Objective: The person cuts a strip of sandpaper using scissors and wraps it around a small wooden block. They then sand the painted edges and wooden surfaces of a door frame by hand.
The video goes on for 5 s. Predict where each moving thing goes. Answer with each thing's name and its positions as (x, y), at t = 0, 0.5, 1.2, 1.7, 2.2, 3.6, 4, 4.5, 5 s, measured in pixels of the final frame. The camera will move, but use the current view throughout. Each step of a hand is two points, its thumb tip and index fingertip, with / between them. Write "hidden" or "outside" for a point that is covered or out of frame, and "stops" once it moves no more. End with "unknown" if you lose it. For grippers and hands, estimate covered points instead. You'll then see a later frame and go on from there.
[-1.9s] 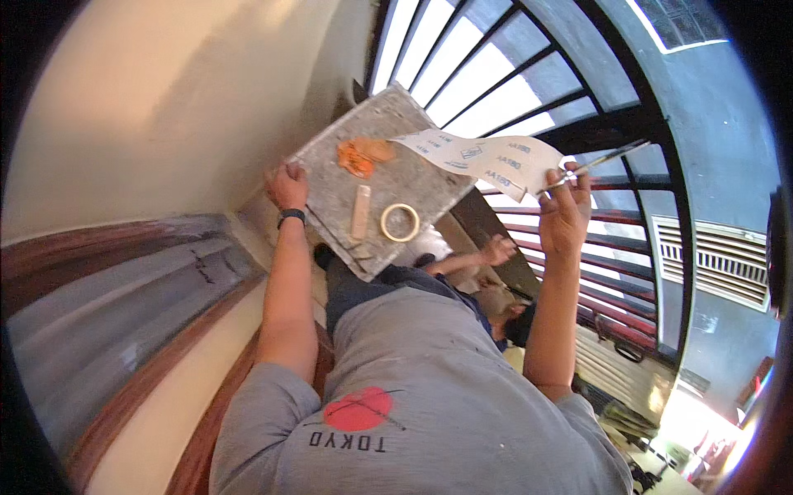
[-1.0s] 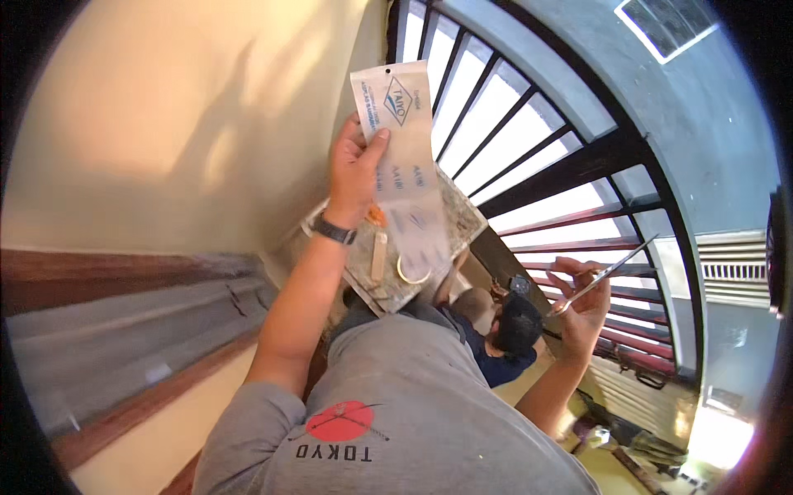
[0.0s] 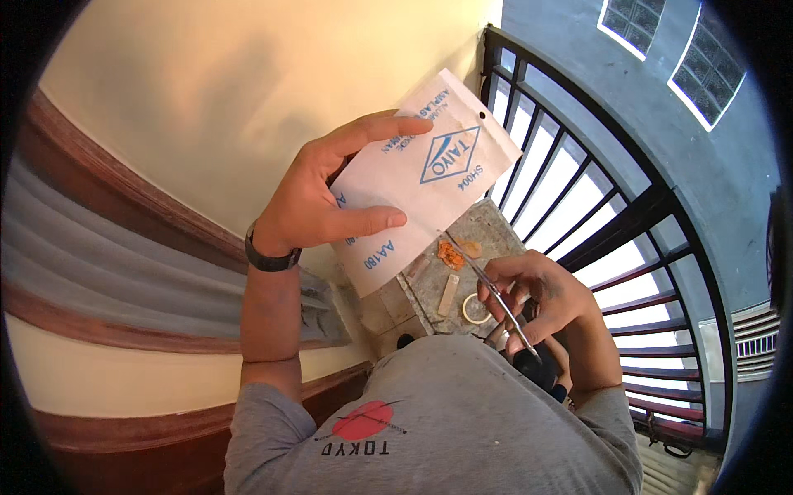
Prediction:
long sandpaper strip: (403, 198) (408, 198) (408, 217) (408, 230) (402, 269) (400, 314) (394, 314) (372, 256) (427, 265)
small sandpaper piece: hidden hidden hidden hidden hidden hidden hidden (415, 168) (424, 71)
metal scissors: (488, 286) (459, 259) (455, 266) (449, 271) (448, 292) (443, 287) (436, 293) (494, 290) (508, 255)
left hand: (394, 215)/(418, 131) (399, 238)/(430, 135) (412, 252)/(448, 155) (399, 260)/(443, 170) (406, 271)/(445, 223) (415, 311)/(466, 265) (410, 314)/(465, 270) (380, 235)/(385, 160) (358, 107)/(400, 83)
right hand: (503, 350)/(481, 299) (480, 335)/(473, 298) (471, 341)/(473, 320) (464, 342)/(460, 324) (458, 363)/(448, 338) (443, 349)/(430, 312) (442, 348)/(428, 319) (481, 336)/(481, 306) (510, 268)/(512, 266)

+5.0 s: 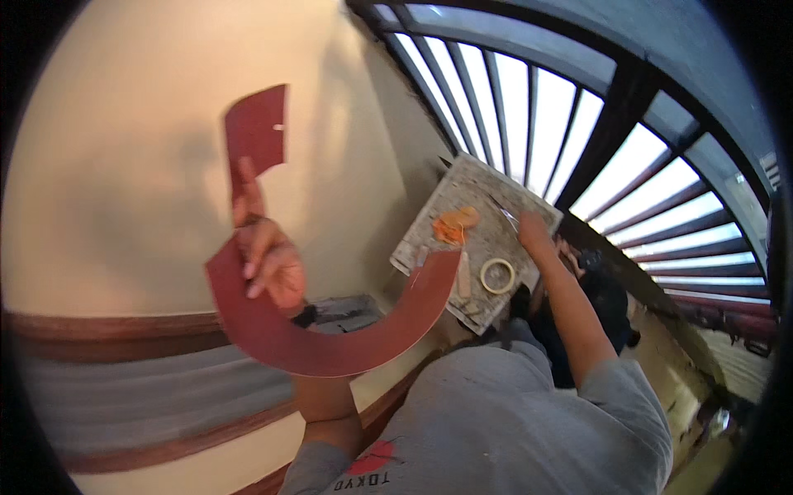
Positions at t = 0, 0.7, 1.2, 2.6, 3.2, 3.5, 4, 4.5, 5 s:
long sandpaper strip: (328, 355) (441, 212) (504, 196) (506, 169) stops
small sandpaper piece: (255, 134) (372, 141) (408, 184) (429, 341) (340, 380) (369, 349) (348, 318) (299, 316) (277, 335)
metal scissors: (508, 217) hidden hidden (527, 204) (527, 204) (527, 204) (527, 204) hidden hidden
small wooden block: (465, 275) (465, 275) (465, 275) (465, 275) (465, 275) (466, 266) (467, 253) (271, 302) (244, 348)
left hand: (222, 216)/(238, 168) (410, 178)/(360, 155) (401, 215)/(398, 199) (424, 337)/(423, 326) (341, 368)/(333, 356) (355, 352)/(359, 345) (335, 320)/(339, 316) (294, 315)/(297, 306) (281, 335)/(283, 325)
right hand: (519, 227)/(520, 223) (509, 210)/(489, 203) (514, 185)/(515, 177) (443, 354)/(430, 325) (361, 395)/(331, 373) (434, 249)/(440, 227) (458, 246)/(464, 233) (292, 297)/(287, 288) (270, 332)/(262, 315)

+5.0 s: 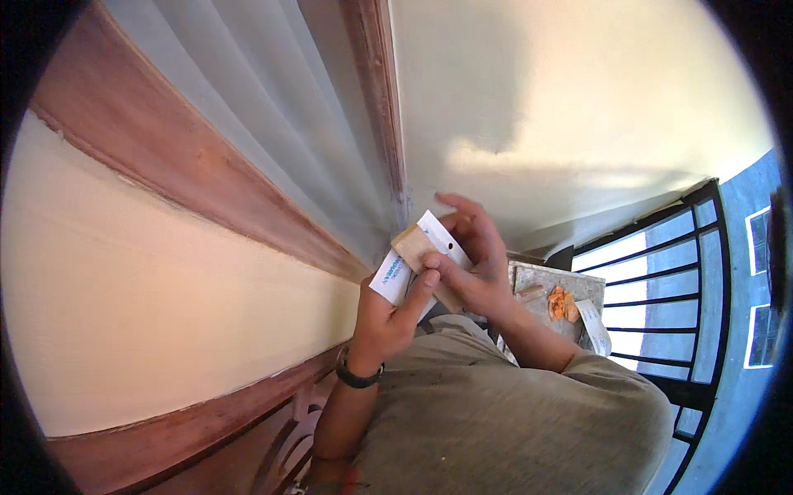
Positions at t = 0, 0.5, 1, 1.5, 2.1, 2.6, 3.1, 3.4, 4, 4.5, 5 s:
small sandpaper piece: (415, 262) (376, 262) (390, 227) (392, 230) (395, 221) (384, 223) (390, 209) (406, 193) (406, 200) (417, 238) (414, 261)
small wooden block: (428, 266) (383, 225) (389, 183) (381, 179) (385, 181) (371, 178) (380, 178) (396, 167) (411, 178) (424, 225) (423, 252)
left hand: (426, 272)/(426, 257) (388, 247)/(378, 224) (373, 265)/(375, 217) (381, 282)/(375, 233) (381, 212)/(354, 185) (371, 205)/(344, 190) (358, 190)/(361, 196) (376, 175)/(380, 182) (399, 200)/(381, 182) (425, 239)/(392, 223) (425, 253)/(386, 255)
right hand: (424, 257)/(425, 218) (406, 276)/(400, 220) (412, 239)/(397, 185) (420, 227)/(391, 182) (434, 228)/(399, 184) (422, 224)/(389, 178) (432, 211)/(389, 180) (444, 207)/(414, 174) (439, 187)/(423, 181) (438, 236)/(428, 218) (441, 263)/(437, 247)

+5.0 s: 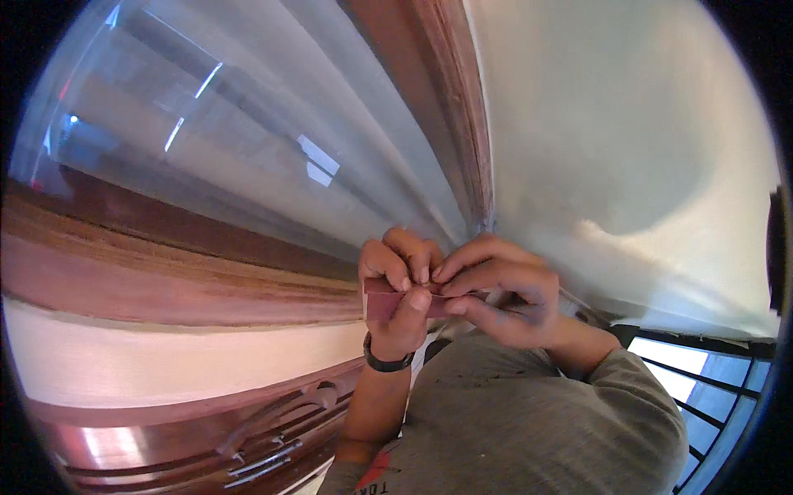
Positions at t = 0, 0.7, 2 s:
small sandpaper piece: (415, 299) (437, 280) (440, 273)
small wooden block: (411, 299) (432, 280) (427, 272)
left hand: (418, 300)/(396, 282) (418, 273)/(397, 256) (435, 267)/(417, 231)
right hand: (445, 311)/(445, 296) (453, 300)/(461, 275) (452, 291)/(444, 269)

